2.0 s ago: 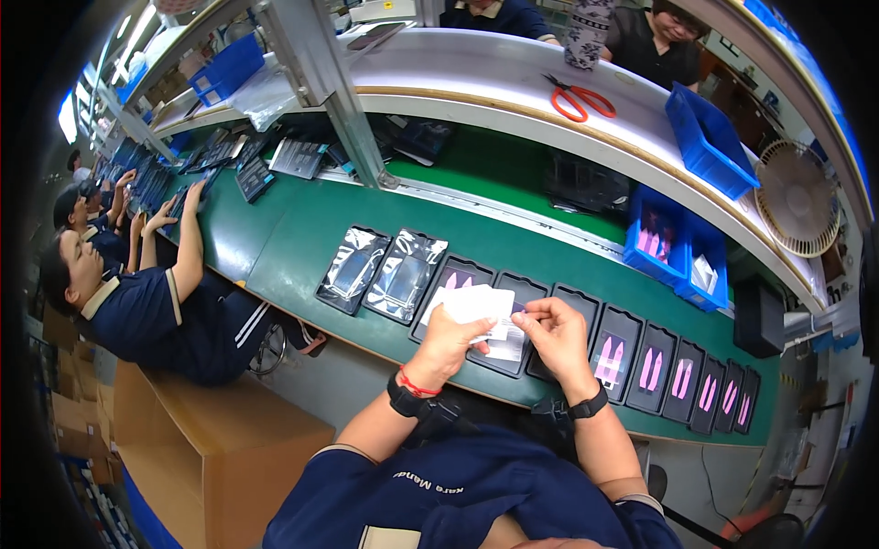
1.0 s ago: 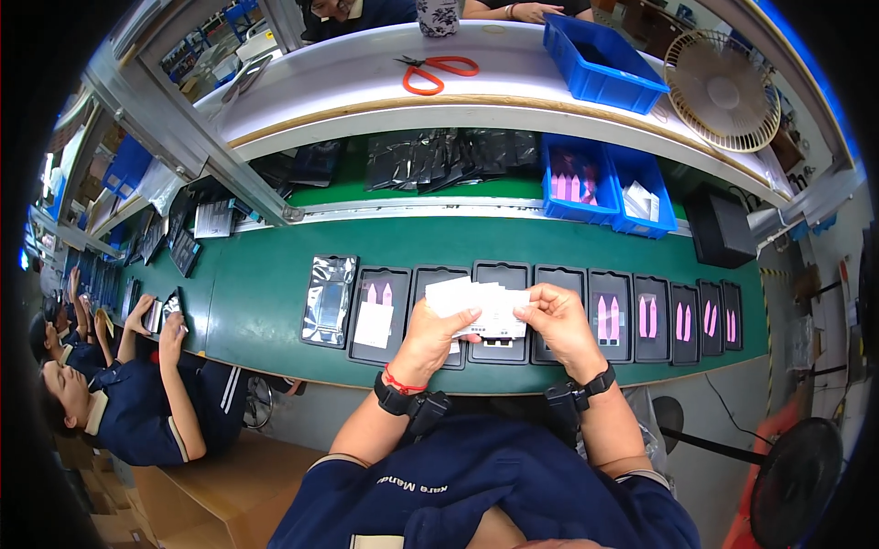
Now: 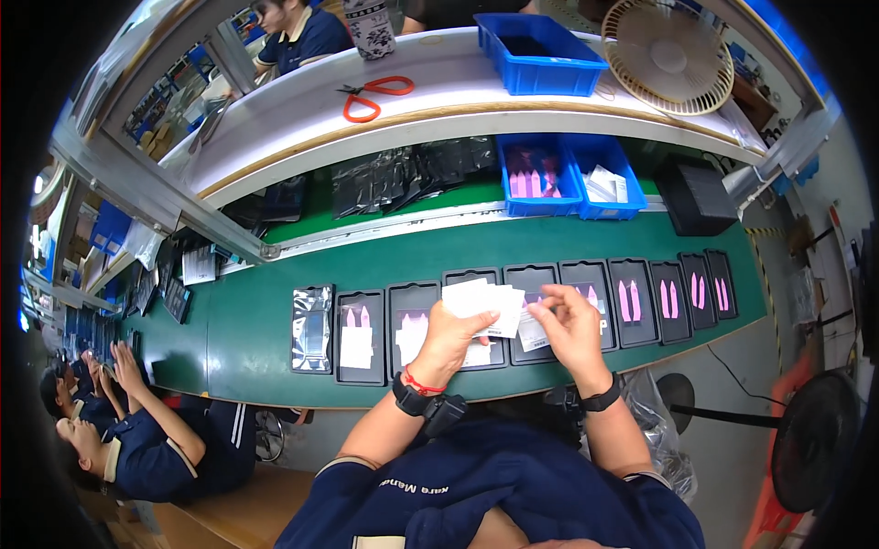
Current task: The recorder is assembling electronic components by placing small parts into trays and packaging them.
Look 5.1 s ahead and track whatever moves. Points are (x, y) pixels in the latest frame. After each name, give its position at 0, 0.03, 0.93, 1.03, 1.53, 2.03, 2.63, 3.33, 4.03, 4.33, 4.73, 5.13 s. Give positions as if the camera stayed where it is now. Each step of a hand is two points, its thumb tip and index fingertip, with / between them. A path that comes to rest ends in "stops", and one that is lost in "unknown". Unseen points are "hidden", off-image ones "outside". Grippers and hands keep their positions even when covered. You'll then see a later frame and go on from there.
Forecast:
stack of white packets: (481, 305) (490, 305) (571, 298) (579, 295) (613, 303) (628, 301) (627, 288) (610, 183) hidden hidden hidden hidden
white packet: (533, 327) (535, 331) (475, 335) (468, 336) (434, 338) stops
white packet: hidden hidden (649, 305) (634, 314) hidden hidden (550, 326) stops
white packet: hidden hidden hidden hidden hidden (615, 312) (657, 302) stops
white packet: hidden hidden hidden hidden hidden hidden (663, 292) (697, 297) (654, 306) stops
black plastic tray: (698, 291) (698, 291) (698, 291) (698, 291) (698, 291) (698, 291) (698, 291) (698, 291) (624, 305) hidden hidden hidden
black plastic tray: (721, 284) (721, 284) (721, 284) (721, 284) (721, 284) (721, 284) (721, 284) (696, 289) (660, 292) stops
silver anti-static bag: hidden hidden hidden hidden hidden hidden hidden hidden hidden hidden (332, 204) (258, 327)
left hand: (496, 312)/(491, 292) (504, 314)/(499, 294) (585, 304)/(588, 290) (588, 302)/(589, 286) (625, 308)/(628, 295) (642, 312)/(642, 298) (639, 294)/(637, 281) (607, 210)/(600, 168) (391, 342)/(367, 286) (352, 227)/(358, 186) (321, 225)/(335, 208) (253, 360)/(258, 332)
right hand: (536, 308)/(547, 296) (535, 308)/(545, 298) (656, 308)/(657, 301) (651, 314)/(658, 302) (657, 302)/(654, 305) (660, 300)/(658, 302) (673, 289)/(672, 286) (702, 292)/(716, 280) (658, 276)/(677, 258) (445, 235)/(432, 201) (384, 210)/(359, 176) (379, 201)/(363, 194)

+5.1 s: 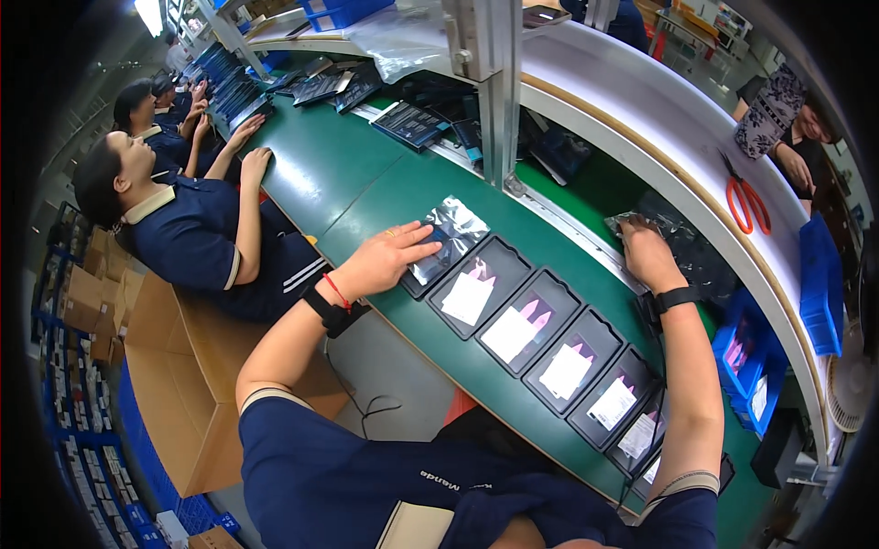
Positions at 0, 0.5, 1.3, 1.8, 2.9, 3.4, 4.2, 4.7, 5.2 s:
black plastic tray: (477, 287) (477, 287) (477, 287) (477, 287) (443, 265) (438, 274) (427, 265) (385, 247) hidden
black plastic tray: (527, 323) (527, 323) (527, 323) (527, 327) (498, 296) (485, 297) (480, 292) (449, 266) (449, 266)
black plastic tray: (573, 361) (573, 361) (573, 361) (573, 361) (544, 318) (542, 322) (541, 321) (548, 289) (548, 289)
black plastic tray: (615, 399) (615, 399) (615, 399) (615, 399) (615, 399) (615, 399) (595, 356) (620, 337) (620, 337)
black plastic tray: (643, 435) (643, 435) (643, 435) (643, 435) (643, 435) (643, 435) (626, 408) (561, 362) (568, 375)
black plastic tray: (661, 453) (661, 453) (661, 453) (661, 453) (661, 453) (661, 453) (647, 438) (594, 395) (607, 407)
black plastic tray: hidden (702, 468) (702, 468) (702, 468) (702, 468) (702, 468) (689, 469) (655, 427) (661, 430)
black plastic tray: (713, 485) (713, 485) (713, 485) (713, 485) (713, 485) (713, 485) (712, 485) (697, 443) (697, 456)
silver anti-static bag: (632, 231) (494, 280) (494, 289) (494, 289) (457, 265) (441, 268) (429, 260) (387, 242) hidden
silver anti-static bag: hidden hidden (640, 235) (538, 320) (506, 291) (489, 292) (481, 287) (449, 260) (449, 260)
silver anti-static bag: hidden hidden hidden (642, 248) (570, 322) (572, 329) (557, 318) (541, 274) (541, 274)
silver anti-static bag: hidden hidden hidden hidden (652, 231) (671, 256) (586, 328) (564, 285) (564, 285)
left hand: (407, 261)/(439, 244) (428, 308)/(443, 259) (618, 242)/(632, 228) (518, 379)/(531, 332) (530, 371)/(553, 331) (534, 384)/(558, 337) (548, 379)/(565, 327) (580, 334)/(610, 284) (628, 251)/(646, 230)
right hand: (634, 242)/(626, 221) (474, 314)/(479, 296) (630, 270)/(649, 216) (634, 288)/(635, 263) (653, 288)/(650, 256) (651, 293)/(649, 268) (697, 469)/(712, 469) (669, 424)/(697, 418) (675, 298)/(689, 281)

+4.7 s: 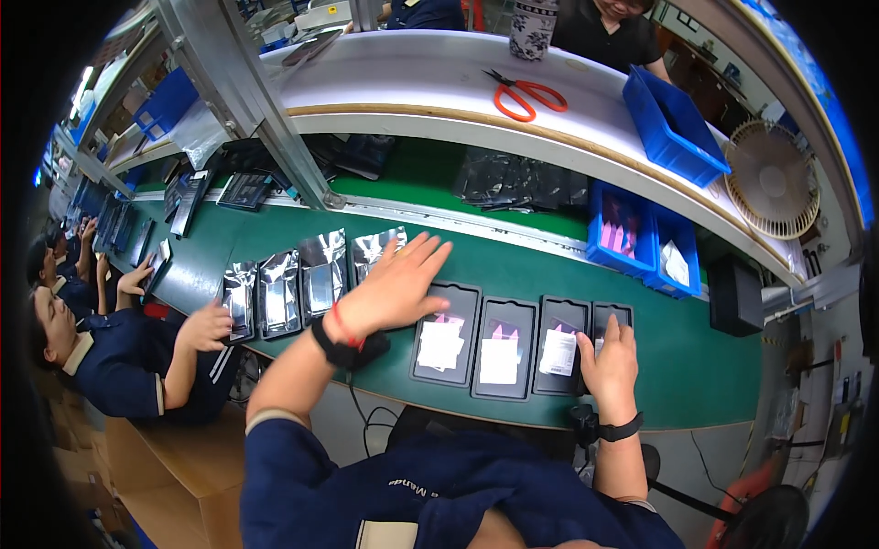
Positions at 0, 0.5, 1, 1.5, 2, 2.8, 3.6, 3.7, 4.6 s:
black plastic tray: (378, 272) (378, 272) (378, 272) (378, 272) (378, 272) (378, 272) (378, 272) (378, 272) (358, 293)
black plastic tray: (445, 334) (442, 340) (442, 340) (442, 340) (432, 329) (410, 320) stops
black plastic tray: (504, 349) (502, 352) (502, 352) (502, 352) (502, 352) (473, 340) stops
silver anti-static bag: (378, 257) (378, 257) (378, 257) (378, 257) (378, 257) (378, 257) (378, 257) (378, 257) (362, 285)
silver anti-static bag: hidden (497, 190) (487, 189) (450, 278) (434, 318) (414, 308) stops
silver anti-static bag: hidden hidden hidden (474, 184) (514, 340) (474, 337) stops
silver anti-static bag: hidden hidden hidden hidden hidden (494, 191) (567, 347) stops
silver anti-static bag: hidden hidden hidden hidden hidden hidden (501, 186) (500, 187) (613, 337)
left hand: (440, 299)/(443, 242) (464, 207)/(476, 181) (467, 196)/(483, 162) (427, 306)/(456, 272) (459, 389)/(447, 330) (486, 396)/(482, 342) (521, 413)/(527, 365) (508, 407)/(514, 362) (407, 359)/(376, 294)
right hand: (583, 337)/(613, 318) (523, 223)/(533, 201) (491, 212)/(486, 161) (478, 208)/(470, 170) (524, 359)/(518, 335) (490, 210)/(480, 196) (524, 252)/(509, 222) (505, 224)/(487, 183) (585, 408)/(602, 356)

